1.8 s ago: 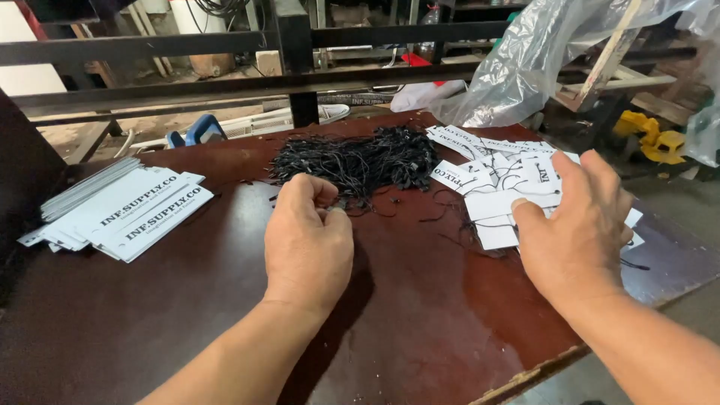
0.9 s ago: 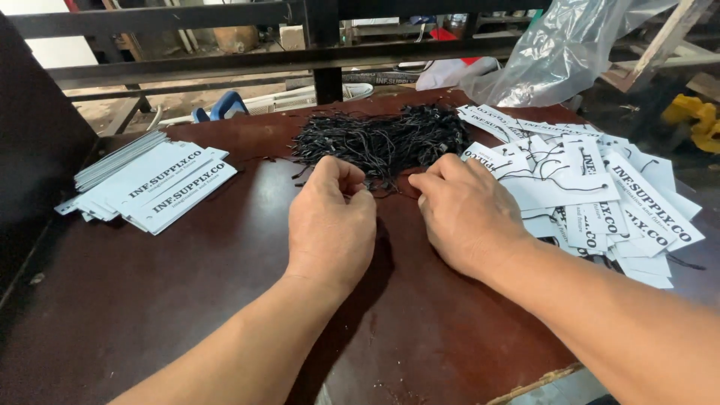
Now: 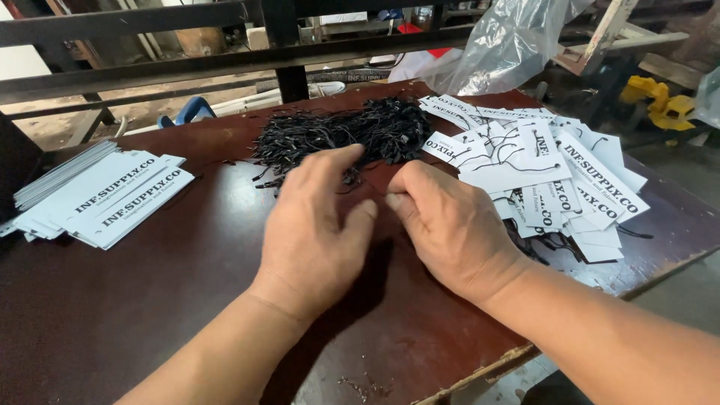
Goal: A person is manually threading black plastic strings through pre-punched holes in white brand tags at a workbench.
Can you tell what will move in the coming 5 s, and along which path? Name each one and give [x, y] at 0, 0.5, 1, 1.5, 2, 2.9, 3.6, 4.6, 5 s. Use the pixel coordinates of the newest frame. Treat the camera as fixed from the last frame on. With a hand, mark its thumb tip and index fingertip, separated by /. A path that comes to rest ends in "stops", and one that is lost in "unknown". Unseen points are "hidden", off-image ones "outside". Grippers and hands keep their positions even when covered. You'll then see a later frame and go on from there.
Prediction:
black plastic string: hidden [443, 208] [440, 207] [382, 233] [365, 236] [380, 258] [365, 209] [382, 245] [392, 247]
left hand: [364, 209]/[358, 152] [301, 168]/[309, 176] [309, 185]/[319, 169] [320, 188]/[321, 175] [346, 207]/[353, 186] [348, 210]/[360, 183] [348, 207]/[364, 180] [353, 210]/[357, 192] [361, 209]/[359, 211]
right hand: [393, 196]/[402, 199] [476, 160]/[474, 163] [468, 181]/[459, 171] [427, 200]/[427, 216] [363, 192]/[353, 191] [371, 216]/[359, 219] [376, 221]/[392, 224] [374, 200]/[377, 215] [378, 194]/[381, 221]

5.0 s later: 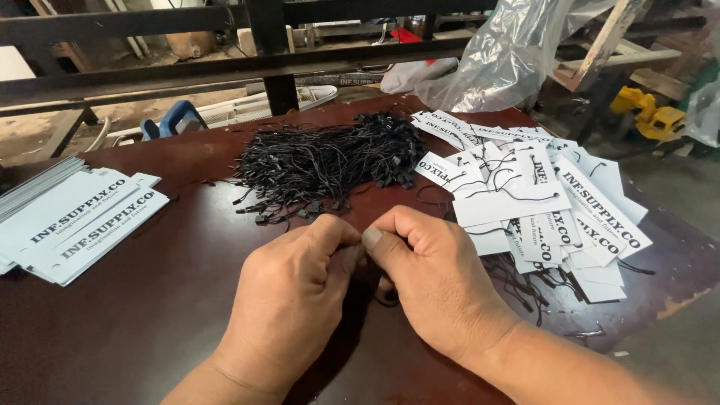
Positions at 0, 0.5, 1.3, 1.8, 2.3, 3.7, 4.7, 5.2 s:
white brand tag: [107, 233] [107, 233] [107, 233] [107, 233] [125, 223] [322, 228] [324, 230] [326, 236]
black plastic string: [382, 292] [377, 287] [352, 264] [380, 281] [380, 279] [387, 267] [383, 270] [387, 243]
left hand: [348, 249]/[346, 252] [341, 247]/[335, 252] [337, 251]/[338, 276] [278, 220]/[290, 225] [124, 231]/[90, 220] [303, 251]/[326, 208] [333, 220]/[321, 213] [316, 212]/[303, 192]
right hand: [368, 233]/[371, 263] [375, 240]/[364, 228] [362, 264]/[355, 261] [373, 237]/[369, 242] [377, 237]/[376, 248] [392, 229]/[387, 233] [380, 233]/[383, 245] [380, 236]/[383, 249]

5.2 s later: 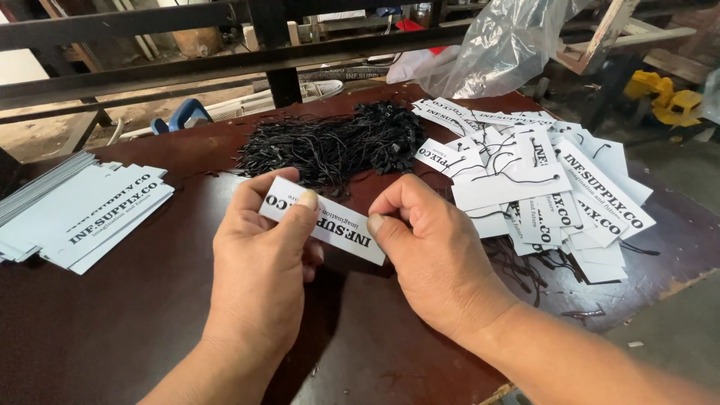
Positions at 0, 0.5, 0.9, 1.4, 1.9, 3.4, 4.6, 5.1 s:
white brand tag: [323, 220] [343, 223] [328, 245] [334, 232] [321, 207] [344, 228] [345, 254] [345, 257]
black plastic string: [382, 226] [386, 202] [363, 208] [428, 177] [405, 183] [367, 223] [364, 231] [362, 232]
left hand: [311, 196]/[299, 178] [314, 199]/[309, 219] [327, 215]/[353, 205] [332, 230]/[332, 193] [317, 210]/[313, 173] [356, 218]/[352, 224] [355, 219]/[354, 243] [353, 218]/[348, 248]
right hand: [376, 219]/[379, 232] [397, 199]/[395, 206] [380, 214]/[380, 219] [441, 174]/[426, 186] [407, 193]/[408, 193] [377, 218]/[371, 227] [373, 236]/[373, 233] [368, 236]/[372, 234]

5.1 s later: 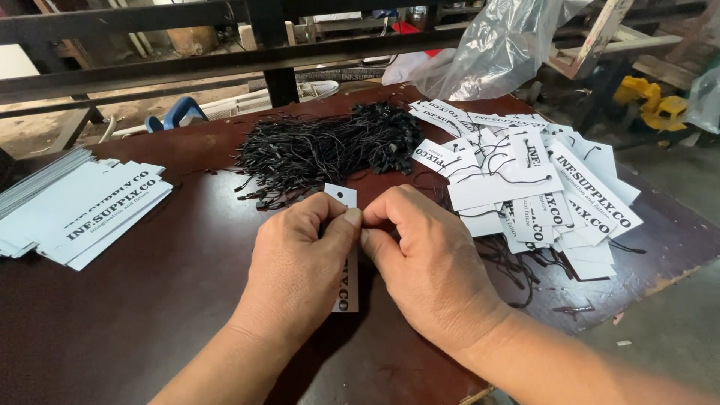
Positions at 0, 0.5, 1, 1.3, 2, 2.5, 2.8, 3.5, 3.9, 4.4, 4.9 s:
white brand tag: [348, 250] [351, 251] [353, 233] [366, 244] [364, 253] [344, 274] [359, 281] [389, 244] [397, 237] [398, 220] [395, 212]
black plastic string: [362, 227] [364, 227] [377, 211] [380, 202] [378, 202] [362, 213] [361, 215] [341, 195] [337, 197] [321, 209] [322, 203]
left hand: [353, 214]/[349, 243] [353, 216]/[349, 247] [352, 226]/[317, 150] [371, 234]/[386, 211] [359, 235]/[381, 205] [360, 212]/[360, 229] [351, 212]/[345, 229] [287, 188]/[280, 197] [260, 195]/[253, 199] [221, 175]/[266, 200] [201, 175]/[249, 198]
right hand: [368, 232]/[372, 230] [373, 231]/[376, 237] [386, 211]/[392, 225] [391, 207]/[396, 219] [390, 205]/[395, 220] [362, 215]/[372, 229] [370, 225]/[373, 233] [397, 200]/[392, 199] [415, 189]/[417, 198] [414, 204]/[406, 176] [415, 210]/[398, 187]

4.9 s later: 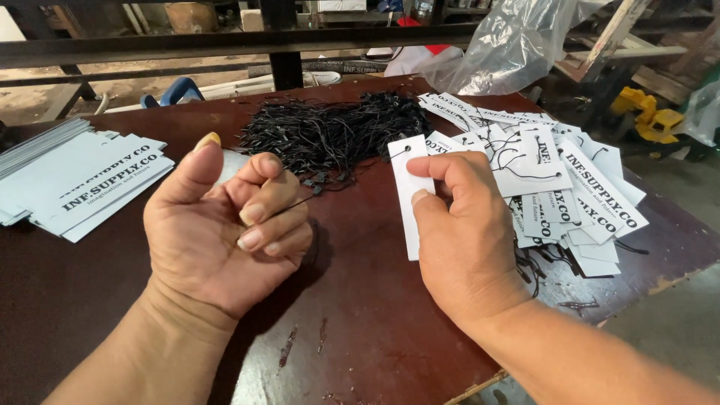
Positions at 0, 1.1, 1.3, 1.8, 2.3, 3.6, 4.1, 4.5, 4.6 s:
white brand tag: [411, 199] [540, 159] [541, 163] [543, 173] stops
black plastic string: [335, 186] [471, 200] [468, 199] hidden hidden hidden hidden hidden hidden
black plastic string: hidden hidden hidden hidden hidden hidden [377, 187] [346, 201] [362, 209]
left hand: [216, 147]/[266, 174] [231, 144]/[255, 149] [261, 152]/[259, 154] [311, 205]/[312, 214] [294, 197]/[303, 194] [317, 189]/[323, 170] [325, 198]/[330, 200] [312, 183]/[315, 187] [340, 200]/[342, 192]
right hand: [428, 199]/[411, 176] [511, 163]/[498, 194] [494, 161]/[511, 188] [414, 218]/[415, 221] [406, 221]/[402, 222] [373, 211]/[388, 220] [463, 161]/[454, 155] [431, 175]/[420, 167] [389, 203]/[382, 171]

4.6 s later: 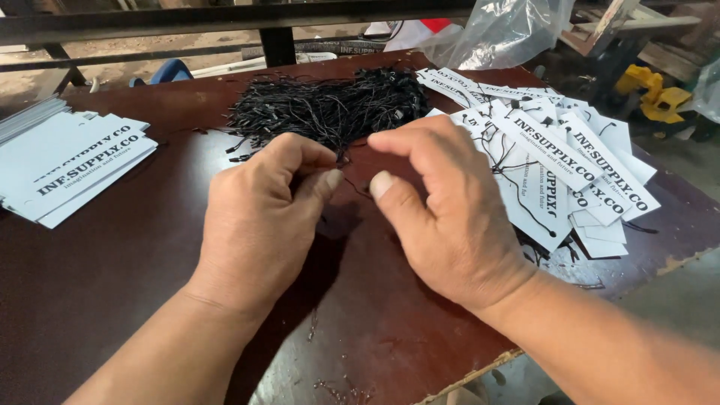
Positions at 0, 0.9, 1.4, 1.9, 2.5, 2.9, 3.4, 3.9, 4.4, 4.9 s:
black plastic string: [354, 187] [356, 178] [364, 174] [363, 182] [352, 202] [353, 204] [349, 192] [364, 192] stops
left hand: [331, 177]/[332, 168] [333, 189]/[344, 183] [333, 188]/[343, 187] [334, 191]/[346, 188] [348, 194]/[347, 171] [350, 194]/[351, 170] [325, 180]/[338, 168] [94, 171]/[41, 158] [84, 176]/[15, 175] [59, 157]/[28, 187]
right hand: [383, 177]/[375, 143] [387, 180]/[390, 195] [400, 172]/[399, 186] [394, 184]/[394, 197] [355, 209]/[357, 197] [357, 209]/[361, 208] [371, 196]/[379, 204] [383, 191]/[389, 208] stops

